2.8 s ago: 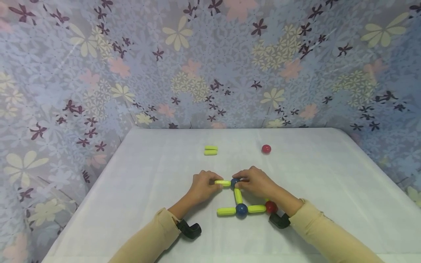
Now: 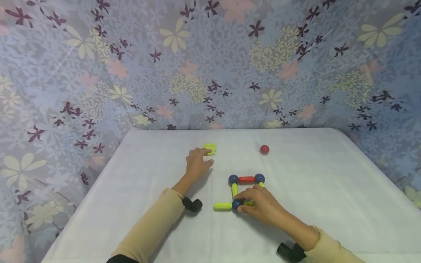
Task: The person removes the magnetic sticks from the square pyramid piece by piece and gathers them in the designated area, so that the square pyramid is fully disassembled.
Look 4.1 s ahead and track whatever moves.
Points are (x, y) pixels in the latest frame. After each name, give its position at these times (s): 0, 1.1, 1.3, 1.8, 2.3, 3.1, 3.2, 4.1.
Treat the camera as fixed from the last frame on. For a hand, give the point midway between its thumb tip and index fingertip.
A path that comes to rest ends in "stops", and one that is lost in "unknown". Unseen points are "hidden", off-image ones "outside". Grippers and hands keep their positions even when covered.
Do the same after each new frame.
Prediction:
yellow magnetic stick: (223, 207) (221, 203) (210, 198) (207, 166) (209, 156) stops
left hand: (217, 156) (228, 203) (219, 197) (214, 165) (214, 155) (213, 155) (213, 155) (239, 204)
right hand: (241, 204) (239, 202) (240, 202) (240, 202) (240, 202) (256, 201) (257, 202) (252, 204)

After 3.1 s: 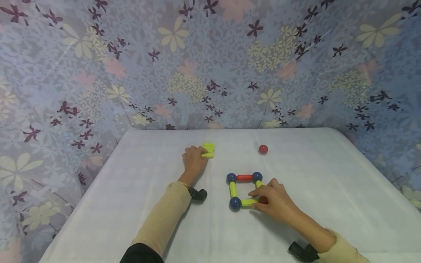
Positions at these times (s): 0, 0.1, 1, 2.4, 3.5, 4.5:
yellow magnetic stick: (233, 189) (233, 189) (228, 189) (222, 188) (227, 190) (229, 194)
yellow magnetic stick: (259, 185) (259, 185) (254, 187) (258, 189) (280, 195) (286, 201)
yellow magnetic stick: (249, 202) (249, 202) (243, 205) (251, 209) (277, 219) hidden
blue magnetic ball: (235, 204) (235, 204) (229, 205) (214, 199) (215, 196) (215, 193)
blue magnetic ball: (231, 178) (231, 178) (226, 180) (227, 179) (237, 183) (242, 193)
blue magnetic ball: (257, 177) (257, 177) (252, 179) (253, 179) (267, 183) (273, 192)
red magnetic ball: (262, 200) (262, 201) (257, 202) (266, 204) (291, 204) (301, 211)
left hand: (212, 155) (212, 155) (238, 204) (222, 198) (226, 196) (225, 193)
right hand: (255, 200) (255, 202) (251, 204) (258, 208) (237, 186) (239, 195)

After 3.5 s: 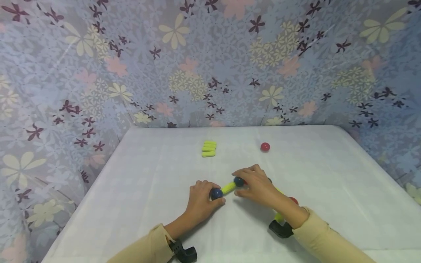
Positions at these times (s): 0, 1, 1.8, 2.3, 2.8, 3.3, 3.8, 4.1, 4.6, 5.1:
yellow magnetic stick: (228, 188) (231, 192) (235, 195) stops
yellow magnetic stick: (282, 193) (288, 199) (297, 201) stops
yellow magnetic stick: (279, 217) hidden hidden hidden hidden hidden (299, 229) stops
blue magnetic ball: (216, 194) (217, 191) (209, 192) (220, 164) (237, 147) (239, 150) stops
blue magnetic ball: (239, 181) (244, 190) (247, 192) stops
blue magnetic ball: (269, 180) (275, 190) (279, 190) (279, 190) (279, 190) (279, 190) hidden hidden hidden hidden
red magnetic ball: (293, 202) (303, 209) (309, 209) stops
left hand: (228, 193) (227, 191) (221, 192) (228, 162) (242, 147) (245, 149) (244, 149) (243, 145) (238, 190) (240, 195)
right hand: (239, 184) (241, 192) (242, 196) (243, 196) (243, 197) (243, 195) (254, 193) stops

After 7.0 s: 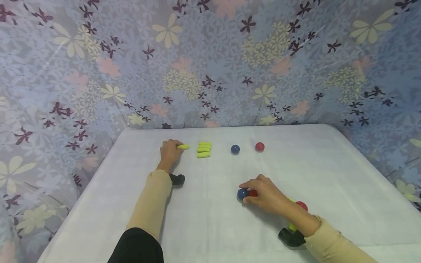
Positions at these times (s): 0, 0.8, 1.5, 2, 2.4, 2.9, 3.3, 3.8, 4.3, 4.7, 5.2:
yellow magnetic stick: (291, 200) hidden hidden hidden hidden hidden hidden hidden (263, 194) (261, 192) (258, 192)
yellow magnetic stick: (293, 227) (296, 221) (279, 223) stops
red magnetic stick: (253, 193) (254, 193) (236, 195) (235, 197) (238, 195) (239, 195) (239, 196) (239, 196) (240, 197) (237, 194) (236, 194)
blue magnetic ball: (243, 194) (241, 196) (220, 198) (219, 198) (209, 190) (224, 152) (229, 147) (232, 148) (231, 147) (236, 146) (236, 146)
blue magnetic ball: hidden (266, 191) (247, 193) (246, 194) (250, 192) (250, 193) (250, 193) (251, 193) (253, 193) (251, 193) (250, 193)
red magnetic ball: (301, 207) (292, 204) (284, 201) (286, 201) (286, 201) (286, 201) (286, 201) (286, 201) hidden hidden hidden
left hand: (188, 147) (189, 146) (232, 197) (232, 199) (221, 189) (232, 153) (235, 147) (237, 147) (237, 147) (237, 144) (236, 193)
right hand: (247, 194) (260, 194) (242, 197) (242, 198) (245, 196) (245, 197) (245, 197) (246, 195) (255, 193) (253, 193) (252, 193)

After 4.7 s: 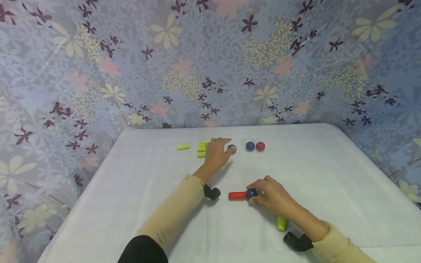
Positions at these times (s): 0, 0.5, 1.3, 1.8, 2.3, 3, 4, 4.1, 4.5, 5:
yellow magnetic stick: (261, 194) (259, 193) (260, 194) (260, 195) (260, 196) (260, 196) (244, 197) stops
yellow magnetic stick: (282, 222) (280, 222) (280, 222) (280, 222) (280, 222) (280, 222) (262, 214) stops
red magnetic stick: (237, 195) (236, 196) (236, 193) (204, 174) (181, 152) (183, 148) stops
blue magnetic ball: (251, 194) (250, 194) (250, 194) (249, 195) (249, 196) (250, 195) (230, 197) stops
left hand: (238, 144) (237, 193) (241, 194) (210, 175) (187, 152) (188, 148) (187, 148) (187, 147) (213, 170) (237, 197)

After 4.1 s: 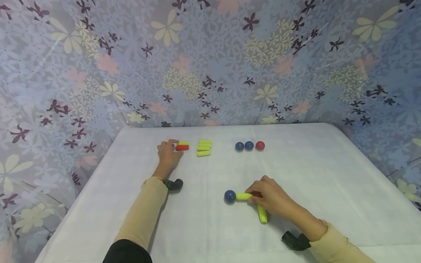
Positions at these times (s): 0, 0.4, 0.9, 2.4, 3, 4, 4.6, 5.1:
blue magnetic ball: (230, 197) (230, 196) (228, 196) (229, 147) stops
left hand: (186, 146) (213, 169) (237, 197) (235, 146) (237, 146) (242, 185) (243, 199) (244, 195)

